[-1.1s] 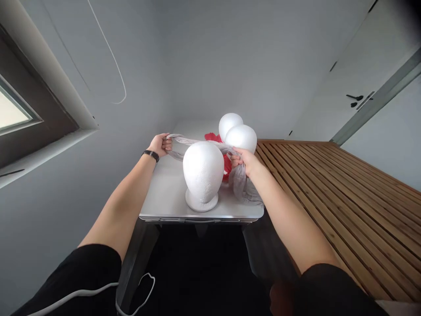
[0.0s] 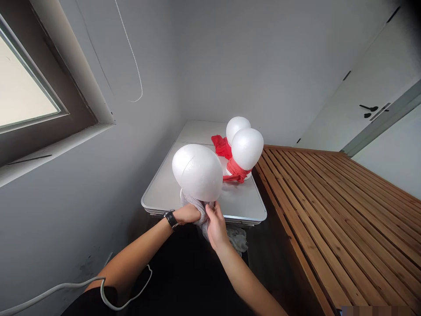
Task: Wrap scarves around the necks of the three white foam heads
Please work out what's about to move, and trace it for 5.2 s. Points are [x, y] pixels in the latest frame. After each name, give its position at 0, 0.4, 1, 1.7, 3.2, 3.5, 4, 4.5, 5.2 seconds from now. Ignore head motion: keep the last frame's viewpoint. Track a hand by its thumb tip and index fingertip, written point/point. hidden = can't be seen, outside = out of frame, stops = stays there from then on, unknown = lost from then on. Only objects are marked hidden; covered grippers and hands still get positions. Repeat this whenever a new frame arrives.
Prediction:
white foam head: [198, 174] [205, 171] [205, 171] [205, 171] [192, 170] [204, 168] [257, 177] stops
gray scarf: [203, 216] [202, 207] [196, 212] [194, 200] [217, 226] [207, 225] [221, 188] [223, 186] [226, 183]
left hand: [213, 216]/[216, 209] [212, 213]/[214, 212] [193, 201]/[196, 199] [178, 177]/[179, 175] [243, 294]/[228, 287] [210, 266]/[208, 267] [196, 166]/[199, 166] unknown
right hand: [206, 205]/[208, 200] [203, 209]/[204, 208] [218, 203]/[218, 209] [214, 203]/[214, 205] [184, 179]/[197, 146] [202, 177]/[216, 145] [249, 184]/[276, 159] [245, 179]/[271, 155] [206, 211]/[205, 203]

